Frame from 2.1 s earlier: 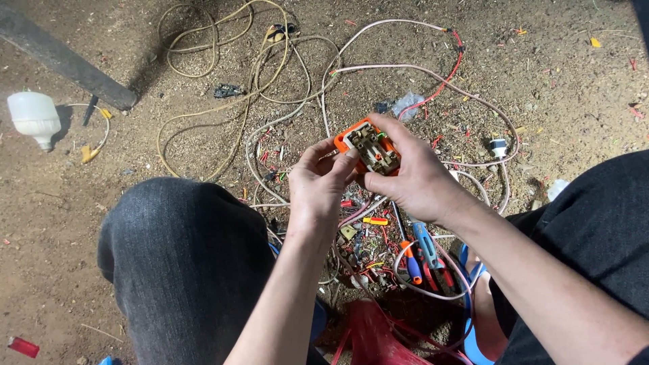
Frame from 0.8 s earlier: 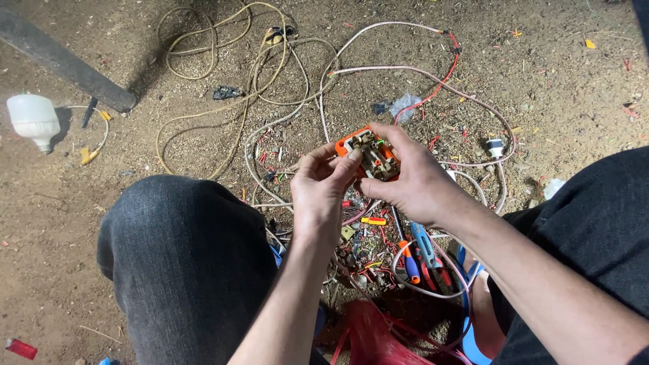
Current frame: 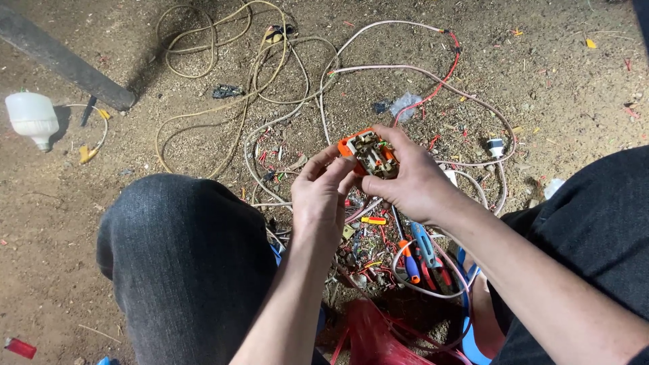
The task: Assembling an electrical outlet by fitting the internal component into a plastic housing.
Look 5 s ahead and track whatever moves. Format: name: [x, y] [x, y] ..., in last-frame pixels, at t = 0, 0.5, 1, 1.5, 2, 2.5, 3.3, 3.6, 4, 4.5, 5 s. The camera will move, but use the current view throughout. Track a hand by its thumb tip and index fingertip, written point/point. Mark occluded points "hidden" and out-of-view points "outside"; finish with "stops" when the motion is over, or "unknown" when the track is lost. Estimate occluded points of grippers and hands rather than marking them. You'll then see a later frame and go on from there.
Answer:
left hand: [352, 159]/[337, 147] [356, 162]/[334, 149] [357, 158]/[330, 150] [359, 158]/[340, 154] [356, 159]/[339, 155] [357, 162]/[346, 160] [358, 156]/[344, 152] [355, 158]/[343, 152] [358, 157]/[342, 152] [352, 162]/[336, 155] [357, 161]/[332, 153]

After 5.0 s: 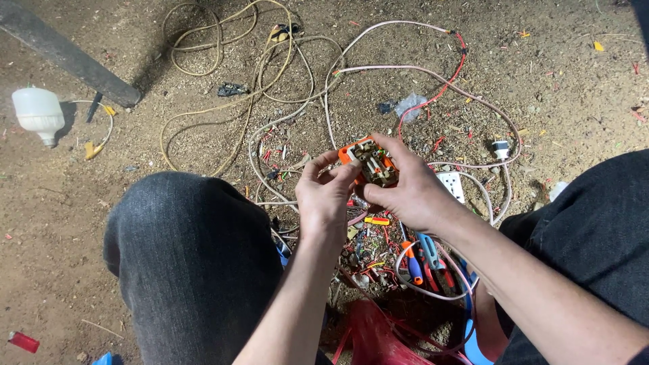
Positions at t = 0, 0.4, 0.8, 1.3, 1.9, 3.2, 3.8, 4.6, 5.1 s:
left hand: [360, 161]/[335, 153] [360, 162]/[338, 162] [356, 165]/[341, 162] [362, 165]/[339, 162] [352, 168]/[324, 163] [353, 158]/[354, 162] [350, 164]/[356, 165] [361, 160]/[342, 161] [360, 161]/[341, 161]

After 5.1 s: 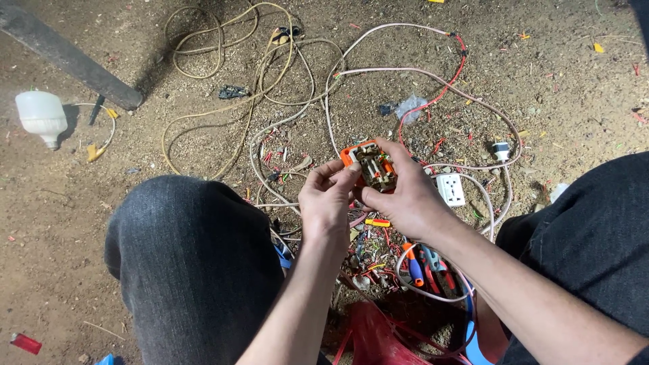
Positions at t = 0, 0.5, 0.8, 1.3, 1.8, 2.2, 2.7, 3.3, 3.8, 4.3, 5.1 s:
orange electrical outlet with exposed contacts: [370, 165] [370, 163] [369, 163] [363, 166] [362, 165] [362, 169] [361, 170] [359, 176] [365, 181] [363, 180] [363, 164]
left hand: [360, 163]/[341, 162] [359, 163]/[343, 159] [365, 166]/[342, 160] [347, 168]/[341, 160] [339, 166]/[336, 163] [348, 171]/[337, 170] [344, 174]/[341, 172] [344, 175]/[344, 175] [349, 180]/[345, 183] [336, 173]/[337, 176] [340, 161]/[339, 159]
right hand: [364, 198]/[379, 140] [366, 196]/[383, 140] [362, 196]/[380, 139] [362, 199]/[376, 140] [365, 198]/[372, 140] [370, 199]/[374, 139] [366, 199]/[371, 140] [359, 205]/[369, 152] [361, 210]/[379, 154] [346, 205]/[370, 168] [358, 192]/[374, 145]

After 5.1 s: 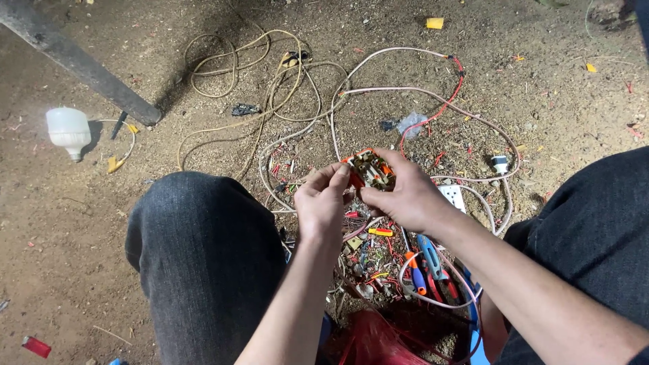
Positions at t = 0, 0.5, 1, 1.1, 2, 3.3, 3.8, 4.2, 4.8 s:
left hand: [348, 167]/[346, 166] [333, 166]/[340, 166] [355, 170]/[348, 171] [353, 171]/[347, 170] [333, 165]/[346, 191] [346, 165]/[353, 188] [311, 167]/[332, 186] [345, 173]/[356, 191] [353, 181]/[355, 198]
right hand: [364, 196]/[380, 153] [371, 194]/[387, 139] [361, 198]/[381, 150] [372, 199]/[382, 144] [377, 197]/[386, 143] [370, 194]/[378, 162] [376, 193]/[391, 140] [376, 199]/[383, 145] [381, 202]/[385, 152]

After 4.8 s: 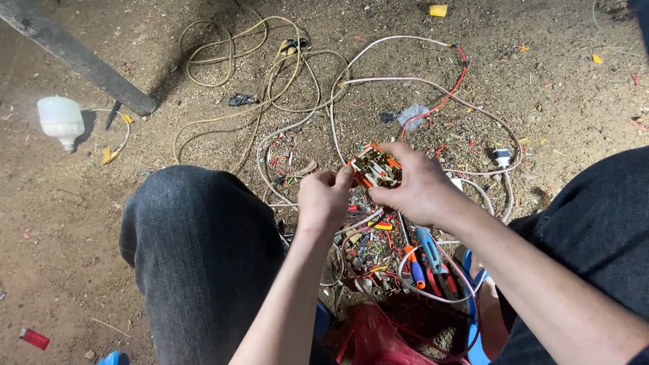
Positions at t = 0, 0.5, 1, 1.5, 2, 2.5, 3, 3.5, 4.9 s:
orange electrical outlet with exposed contacts: [375, 168] [375, 169] [378, 166] [390, 159] [379, 165] [379, 163] [385, 162] [380, 165] [372, 183]
left hand: [353, 174]/[355, 191] [348, 165]/[365, 195] [352, 169]/[369, 193] [333, 150]/[352, 185] [351, 161]/[365, 194] [357, 162]/[369, 191] [334, 162]/[342, 170] [361, 159]/[370, 161] [373, 183]/[374, 185]
right hand: [381, 195]/[386, 144] [372, 196]/[384, 150] [370, 192]/[382, 150] [388, 182]/[400, 137] [381, 195]/[387, 140] [369, 191]/[384, 144] [386, 189]/[396, 146] [379, 174]/[392, 138] [376, 170]/[365, 153]

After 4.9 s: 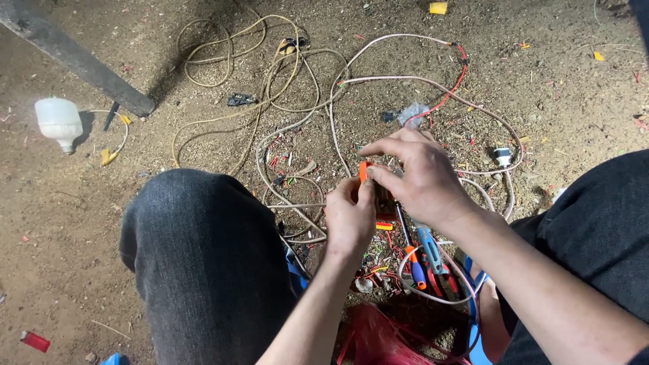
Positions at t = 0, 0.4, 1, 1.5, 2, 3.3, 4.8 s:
right hand: [375, 169]/[364, 152] [381, 173]/[377, 170] [385, 185]/[385, 193] [383, 178]/[377, 174] [379, 181]/[377, 179] [385, 184]/[386, 184] [379, 193]/[385, 201]

